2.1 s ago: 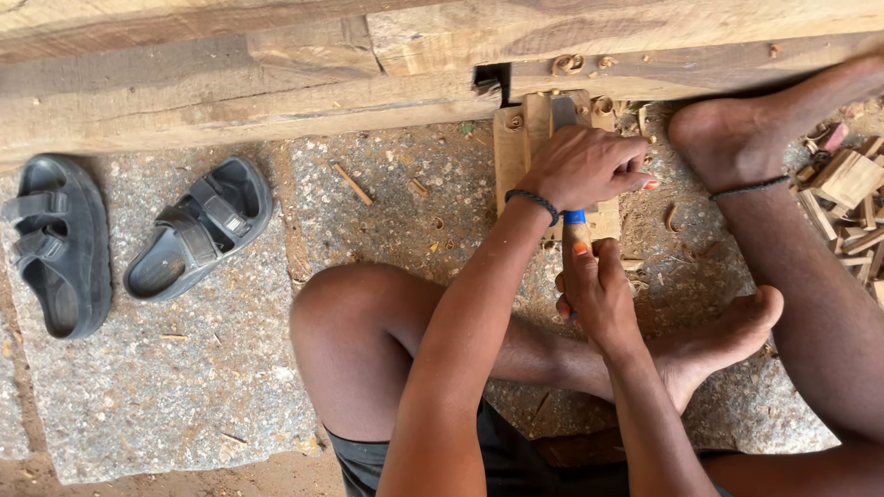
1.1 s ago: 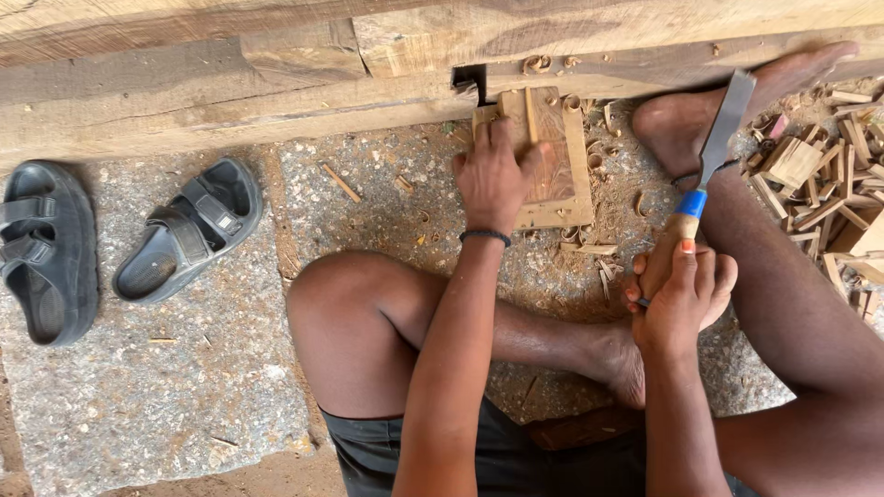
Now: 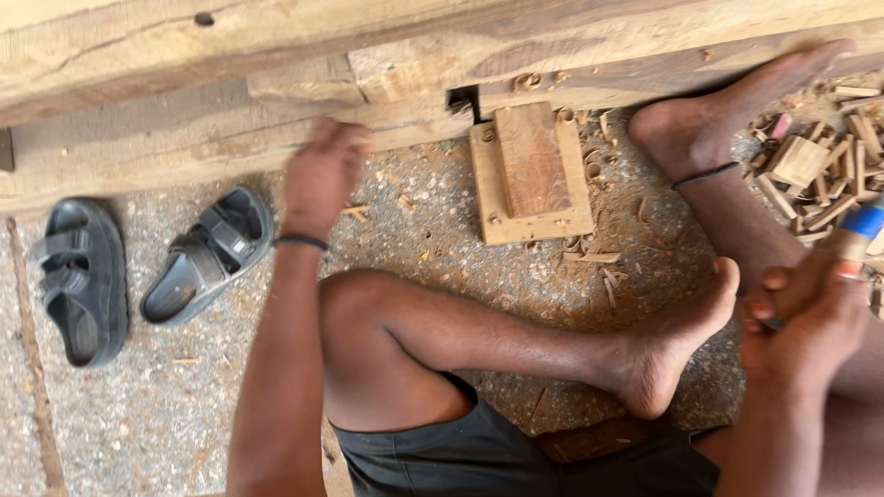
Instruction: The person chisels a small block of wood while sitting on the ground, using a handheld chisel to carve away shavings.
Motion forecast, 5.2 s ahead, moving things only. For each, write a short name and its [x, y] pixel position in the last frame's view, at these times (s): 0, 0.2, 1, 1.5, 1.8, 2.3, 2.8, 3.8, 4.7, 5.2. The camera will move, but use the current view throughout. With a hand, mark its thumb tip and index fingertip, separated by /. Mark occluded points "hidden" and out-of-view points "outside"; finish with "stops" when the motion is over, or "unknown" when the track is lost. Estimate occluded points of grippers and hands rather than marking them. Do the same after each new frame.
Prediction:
chisel with blue band and wooden handle: [865, 221] outside outside outside outside outside [795, 268] [598, 252] [581, 275] [569, 270]
thin wooden strip: hidden hidden hidden outside [868, 183] [517, 168] [522, 146] [529, 122] stops
left hand: [356, 151]/[363, 137] [528, 152]/[523, 146] [861, 203]/[870, 186] outside [814, 176]/[781, 169] [510, 126]/[495, 135] [521, 109]/[496, 128] [537, 171]/[492, 107] [658, 257]/[655, 201] [643, 226]/[624, 205]
right hand: [855, 270]/[822, 265] outside outside outside outside [870, 327]/outside [756, 310]/[770, 309] [610, 291]/[612, 293] [604, 303]/[596, 318] [584, 303]/[584, 318]

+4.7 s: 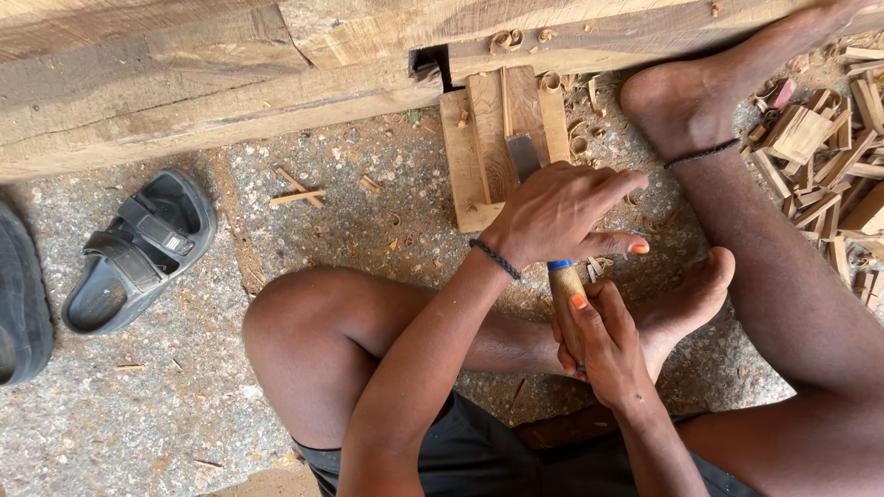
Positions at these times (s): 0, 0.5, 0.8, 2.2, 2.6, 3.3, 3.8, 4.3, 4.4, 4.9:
chisel with blue band and wooden handle: [558, 262] [545, 257] [550, 250] [535, 223] [536, 184] [583, 176] [619, 225] [592, 237] [585, 237] [547, 260]
left hand: [640, 244]/[639, 179] [625, 207]/[605, 182] [620, 197]/[590, 186] [614, 189]/[570, 174] [613, 150]/[565, 139] [551, 161]/[540, 136] [499, 142]/[495, 98] [498, 136]/[471, 94] [502, 130]/[466, 78] [630, 240]/[633, 161]
right hand: [582, 294]/[574, 308] [560, 294]/[561, 308] [568, 285]/[573, 295] [542, 254]/[549, 270] [541, 209]/[545, 229] [599, 216]/[580, 221] [632, 263]/[621, 273] [610, 273]/[602, 287] [601, 275]/[594, 289] [564, 289]/[559, 299]

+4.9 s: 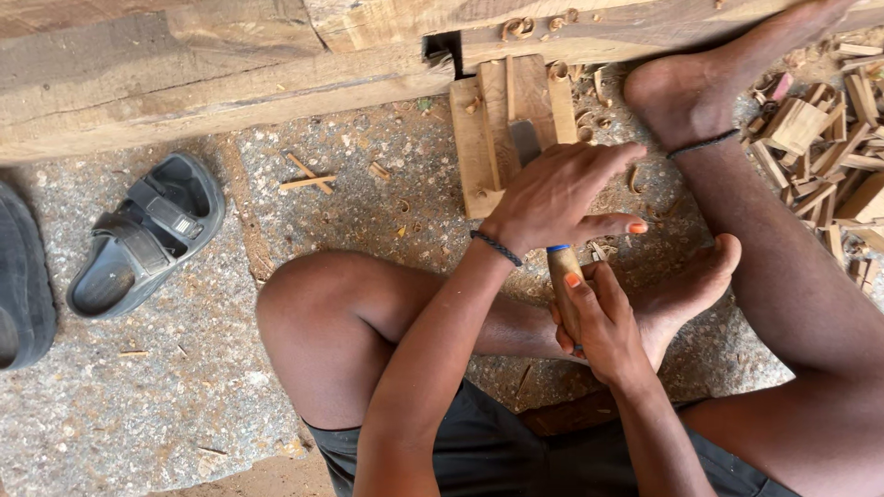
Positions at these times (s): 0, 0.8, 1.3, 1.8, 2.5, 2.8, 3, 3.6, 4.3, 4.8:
chisel with blue band and wooden handle: [557, 247] [544, 231] [537, 187] [541, 174] [585, 229] [596, 233] [577, 243] [558, 246] [542, 218] [532, 182]
left hand: [639, 227]/[641, 150] [624, 195]/[610, 136] [618, 133]/[595, 95] [598, 123]/[585, 94] [514, 126]/[494, 94] [562, 137]/[530, 73] [631, 203]/[626, 136] [635, 208]/[626, 158] [605, 155]/[594, 143] [605, 128]/[585, 108]
right hand: [574, 274]/[567, 286] [551, 260]/[562, 277] [543, 209]/[547, 228] [557, 202]/[548, 216] [604, 265]/[598, 272] [612, 274]/[608, 281] [595, 279]/[592, 289] [580, 279]/[578, 294] [549, 244]/[558, 264] [534, 203]/[543, 224]

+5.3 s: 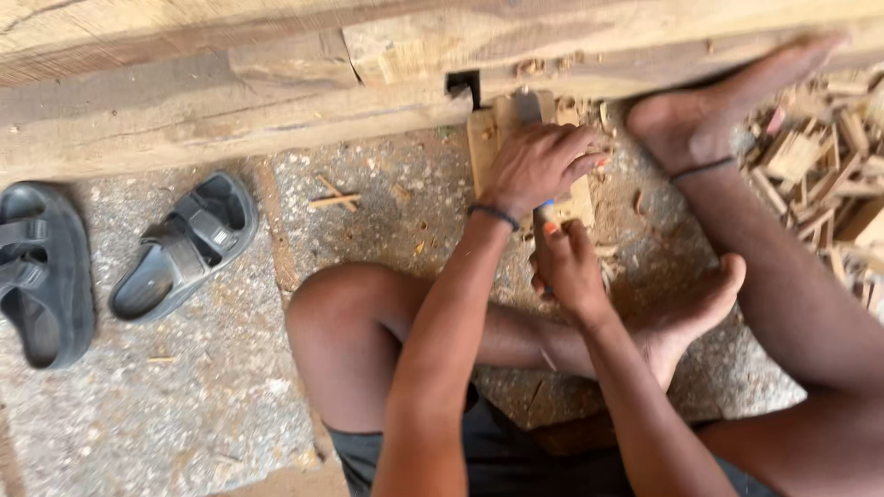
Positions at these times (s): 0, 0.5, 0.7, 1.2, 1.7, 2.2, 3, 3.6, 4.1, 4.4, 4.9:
chisel with blue band and wooden handle: [544, 204] [625, 218] [600, 245] [591, 242] [558, 250] [557, 233] [558, 199] [610, 246] [717, 247] [803, 246] outside
thin wooden strip: [530, 118] [534, 121] [535, 122] [529, 109] [529, 109] [529, 109] [508, 120] [496, 126] [372, 160] [363, 174] [350, 195]
left hand: [604, 156]/[599, 129] [540, 172]/[529, 133] [536, 170]/[524, 134] [577, 179]/[551, 114] [623, 205]/[619, 156] [615, 188]/[608, 154] [604, 137]/[602, 108] [491, 137]/[475, 141] [382, 170]/[358, 176] [349, 183]/[324, 190] [446, 137]/[436, 137]
right hand: [552, 224]/[551, 236] [640, 253]/[625, 255] [615, 274]/[608, 286] [606, 281]/[602, 289] [570, 274]/[569, 287] [563, 257]/[572, 281] [567, 224]/[563, 238] [624, 281]/[618, 288] [718, 286]/[705, 280] [795, 287]/[774, 291] outside

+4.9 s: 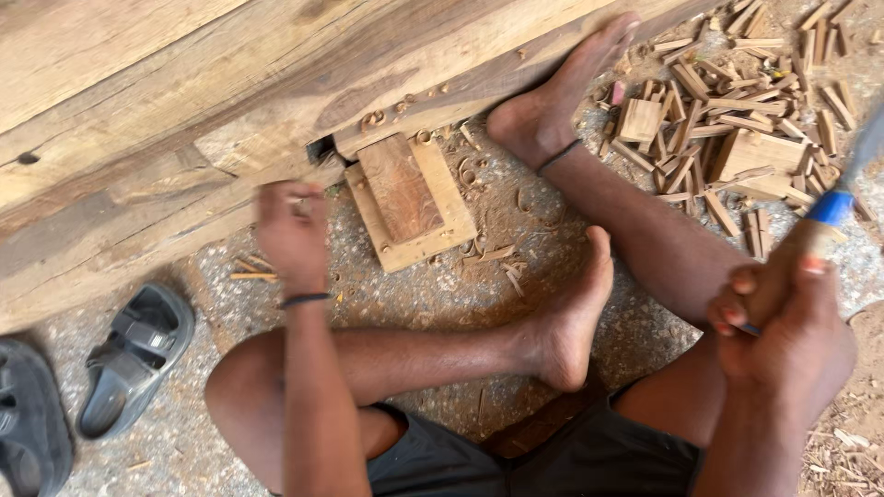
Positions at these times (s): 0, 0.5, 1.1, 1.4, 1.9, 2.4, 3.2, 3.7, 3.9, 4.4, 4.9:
chisel with blue band and wooden handle: [830, 210] outside outside outside [843, 269] [605, 225] [510, 254] [503, 256] [501, 257] [479, 283] [465, 280]
short wooden strip: hidden hidden hidden [761, 112] [495, 183] [418, 183] [395, 165] [397, 157] [385, 159] stops
left hand: [318, 191]/[307, 194] [691, 149]/[679, 139] [746, 146]/[763, 123] [739, 138]/[748, 133] [477, 176]/[484, 166] [395, 167]/[408, 163] [418, 200]/[401, 170] [420, 190]/[389, 148] [428, 195]/[377, 132] [538, 257]/[521, 241] [511, 239]/[488, 246]
right hand: [806, 270]/[783, 272] outside outside/[872, 345] outside/[872, 340] [804, 304]/[807, 301] [588, 268]/[594, 264] [517, 288]/[528, 290] [510, 294]/[521, 297] [507, 293]/[517, 290] [497, 308]/[493, 282] [483, 306]/[479, 279]

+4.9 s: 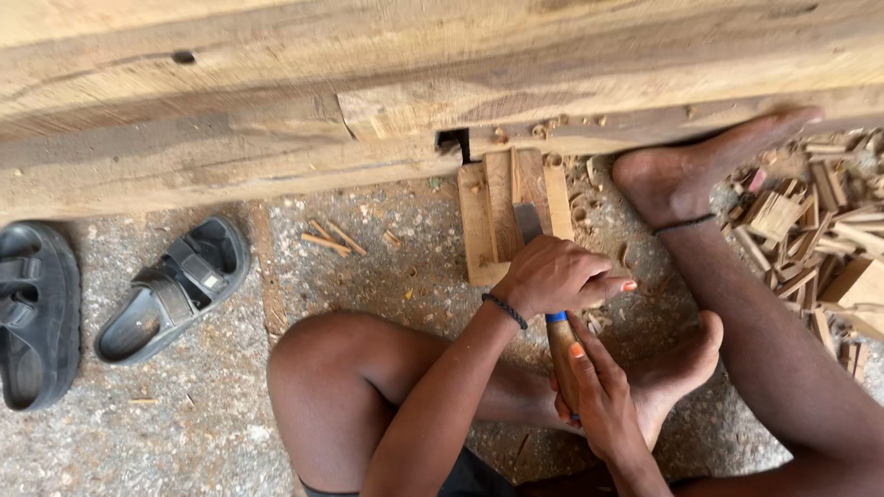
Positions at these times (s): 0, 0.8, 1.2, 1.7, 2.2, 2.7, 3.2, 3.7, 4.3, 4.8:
chisel with blue band and wooden handle: [555, 316] [533, 268] [534, 260] [549, 313] [566, 321] [561, 315] [558, 313] [547, 306] [536, 273] [526, 245]
left hand: [619, 289]/[585, 287] [612, 235]/[573, 235] [609, 213]/[585, 203] [614, 279]/[580, 274] [632, 286]/[586, 290] [630, 279]/[586, 285] [623, 273]/[585, 277] [624, 259]/[579, 263] [614, 238]/[569, 237] [594, 205]/[569, 194]
right hand: [576, 350]/[569, 319] [535, 300]/[538, 272] [540, 287]/[544, 257] [560, 352]/[561, 314] [586, 355]/[583, 327] [583, 357]/[577, 319] [578, 352]/[574, 317] [559, 339]/[554, 305] [543, 307]/[544, 281] [529, 281]/[533, 252]

